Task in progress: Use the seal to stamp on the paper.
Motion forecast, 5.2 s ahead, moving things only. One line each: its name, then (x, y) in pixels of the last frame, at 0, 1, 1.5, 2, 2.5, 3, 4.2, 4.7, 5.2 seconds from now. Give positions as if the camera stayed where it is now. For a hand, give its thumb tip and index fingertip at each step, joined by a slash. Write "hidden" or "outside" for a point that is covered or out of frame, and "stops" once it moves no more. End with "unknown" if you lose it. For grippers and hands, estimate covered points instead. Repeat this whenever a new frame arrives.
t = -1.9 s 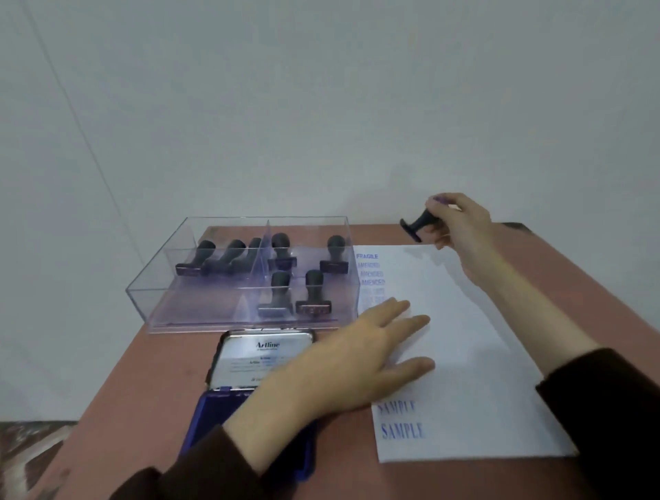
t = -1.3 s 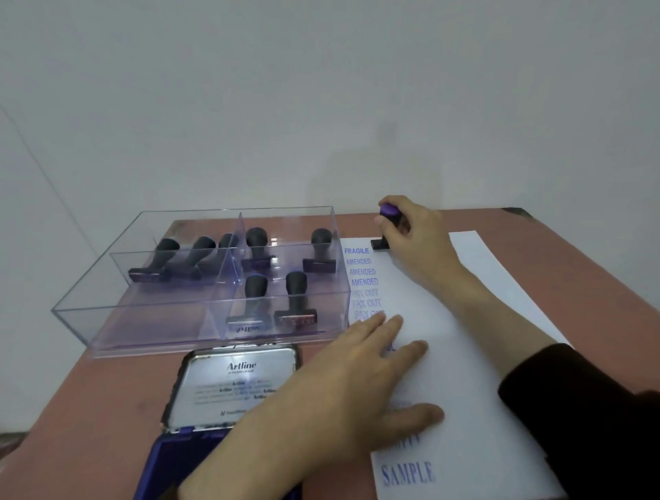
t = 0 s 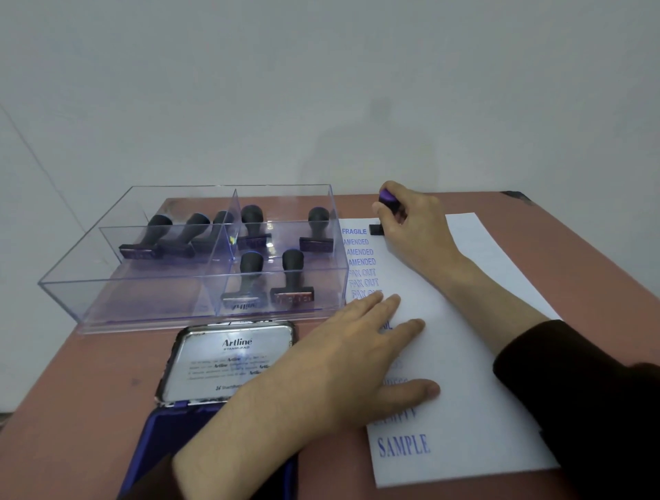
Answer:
black rubber stamp with purple cap: (385, 213) (401, 188) (404, 197) (320, 151) (282, 211) (284, 229) stops
black rubber stamp with purple cap: (318, 230) (318, 230) (318, 230) (318, 230) (318, 230) (318, 230) (315, 227) (283, 171) (197, 296)
left hand: (443, 377)/(437, 297) (440, 381)/(433, 300) (438, 375)/(437, 298) (236, 227)/(244, 213) (208, 249)/(217, 234) (207, 246)/(220, 230) (207, 243)/(220, 228) (205, 236)/(219, 227) (116, 332)/(145, 325)
right hand: (380, 202)/(388, 208) (406, 166)/(404, 167) (412, 178)/(408, 183) (325, 127)/(342, 125) (269, 184)/(279, 176) (270, 203)/(284, 203) (301, 217)/(306, 193) (273, 156)/(287, 161) (165, 254)/(194, 253)

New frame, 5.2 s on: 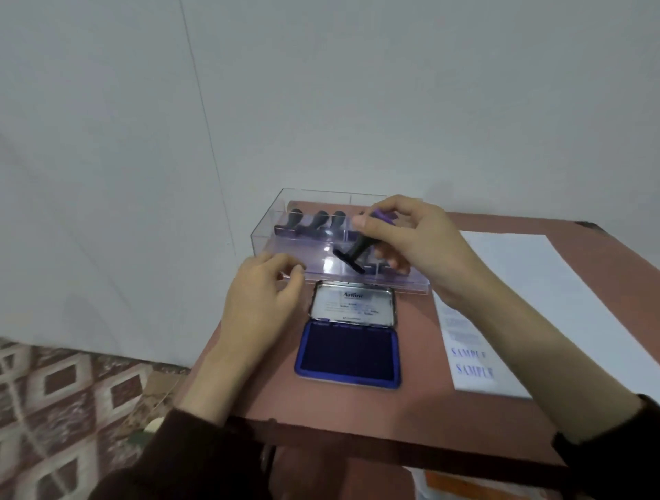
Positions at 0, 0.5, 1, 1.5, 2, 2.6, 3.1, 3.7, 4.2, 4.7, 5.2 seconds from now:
black rubber stamp with purple cap: (362, 244) (349, 320) (351, 330) (349, 335) (349, 335) (349, 337) (414, 276) (488, 221) (470, 227) (468, 232) (468, 232)
left hand: (297, 268)/(304, 271) (311, 290)/(320, 278) (310, 294)/(318, 281) (310, 294)/(318, 278) (310, 294)/(317, 278) (310, 295)/(317, 278) (313, 288)/(319, 275) (487, 315)/(491, 283) (482, 328)/(484, 304) stops
right hand: (353, 217)/(360, 222) (331, 300)/(345, 304) (327, 316)/(350, 317) (327, 322)/(340, 321) (327, 322)/(343, 323) (328, 324)/(342, 322) (420, 248)/(413, 265) (487, 205)/(488, 207) (462, 216)/(469, 218) (458, 222)/(465, 224) (458, 224)/(466, 227)

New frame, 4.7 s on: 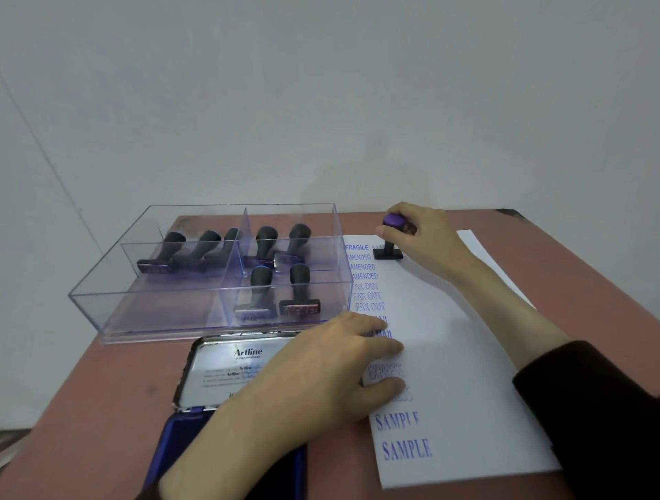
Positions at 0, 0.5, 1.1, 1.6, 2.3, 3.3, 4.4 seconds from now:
black rubber stamp with purple cap: (390, 239) (390, 241) (391, 240) (404, 210) (360, 184) (316, 243) (316, 250)
left hand: (409, 382)/(407, 343) (406, 382)/(409, 339) (409, 376)/(415, 334) (411, 376)/(416, 332) (280, 275)/(285, 254) (220, 279)/(226, 266) (220, 274)/(224, 264)
right hand: (378, 228)/(386, 230) (378, 230)/(387, 233) (379, 230)/(388, 234) (396, 195)/(400, 200) (356, 168)/(375, 164) (302, 226)/(316, 216) (301, 201)/(307, 204)

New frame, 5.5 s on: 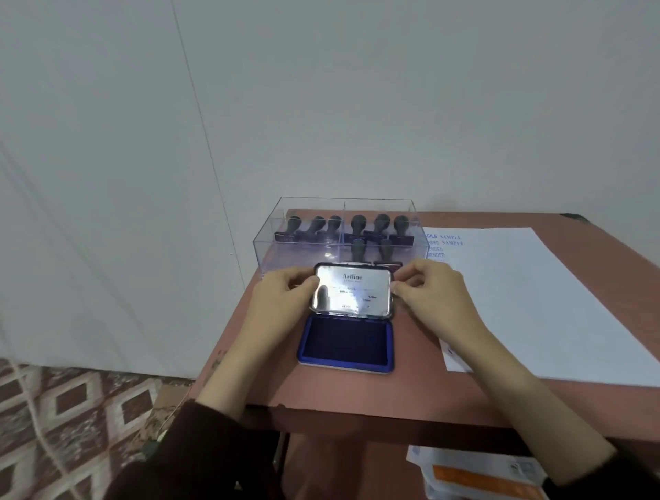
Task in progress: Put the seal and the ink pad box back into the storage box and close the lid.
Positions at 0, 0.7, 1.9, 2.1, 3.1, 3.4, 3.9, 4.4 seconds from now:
Artline ink pad tin: (349, 320) (350, 314) (322, 200) (308, 217) (295, 256) (297, 256) (292, 253) (292, 253)
left hand: (319, 280)/(331, 278) (310, 307)/(322, 288) (254, 227)/(258, 213) (251, 237)/(261, 221) (256, 237)/(263, 224) (254, 236)/(262, 225) (253, 238)/(263, 224) (266, 223)/(275, 230)
right hand: (393, 282)/(390, 279) (400, 325)/(384, 322) (345, 186)/(353, 175) (326, 200)/(330, 191) (323, 243)/(323, 237) (326, 237)/(323, 234) (322, 233)/(320, 238) (405, 222)/(417, 243)

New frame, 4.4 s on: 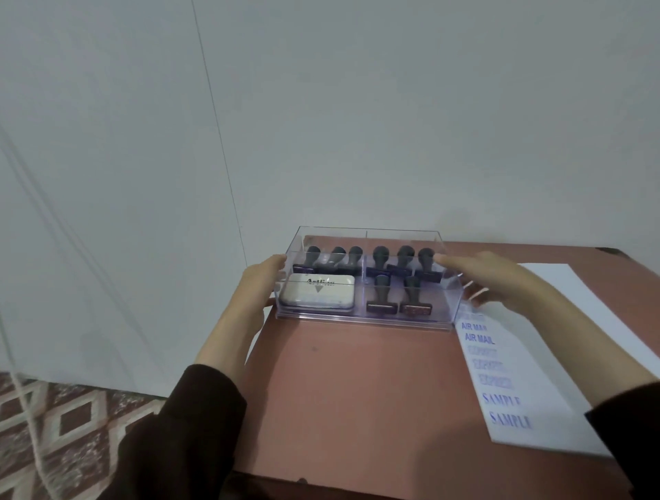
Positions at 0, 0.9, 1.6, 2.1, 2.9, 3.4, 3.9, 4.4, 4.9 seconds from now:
clear plastic storage box: (366, 277) (431, 245) (398, 272) (358, 274) (359, 279) stops
clear plastic lid: (365, 295) (356, 292) (232, 143) (318, 168) (363, 201) (368, 230) (360, 255) stops
left hand: (285, 256)/(294, 264) (294, 287)/(289, 296) (153, 117)/(153, 106) (227, 140)/(231, 137) (276, 190)/(270, 176) (287, 222)/(294, 202) (278, 257)/(277, 223) (275, 260)/(277, 225) (282, 255)/(286, 252)
right hand: (434, 259)/(445, 280) (511, 249)/(503, 249) (468, 264)/(468, 265) (433, 258)/(432, 274) (450, 216)/(444, 202) (457, 212)/(457, 190) (442, 253)/(443, 209) (444, 263)/(441, 219) (438, 271)/(419, 255)

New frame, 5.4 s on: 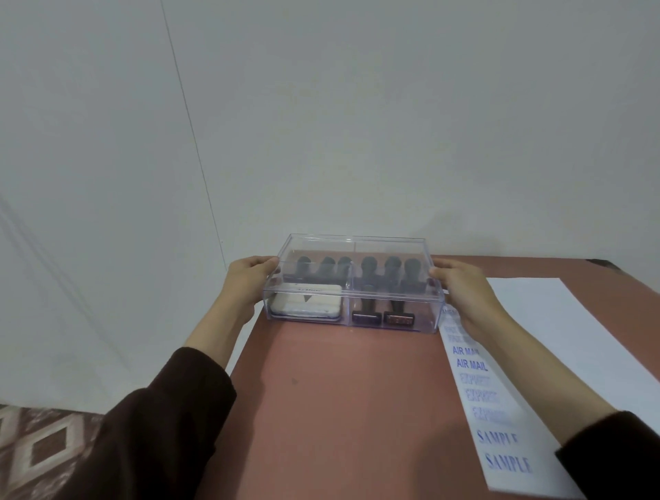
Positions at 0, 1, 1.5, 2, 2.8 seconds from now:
clear plastic storage box: (354, 288) (358, 267) stops
clear plastic lid: (355, 264) (360, 247) stops
white stamped paper: (547, 371) (547, 371) (552, 375) (532, 340) (521, 319)
left hand: (276, 260)/(280, 263) (368, 230)/(367, 214) (477, 362)/(464, 339) (467, 334)/(459, 333) (526, 346)/(493, 329)
right hand: (431, 277)/(417, 269) (473, 264)/(467, 253) (554, 355)/(539, 330) (538, 328)/(527, 307) (520, 310)/(512, 293)

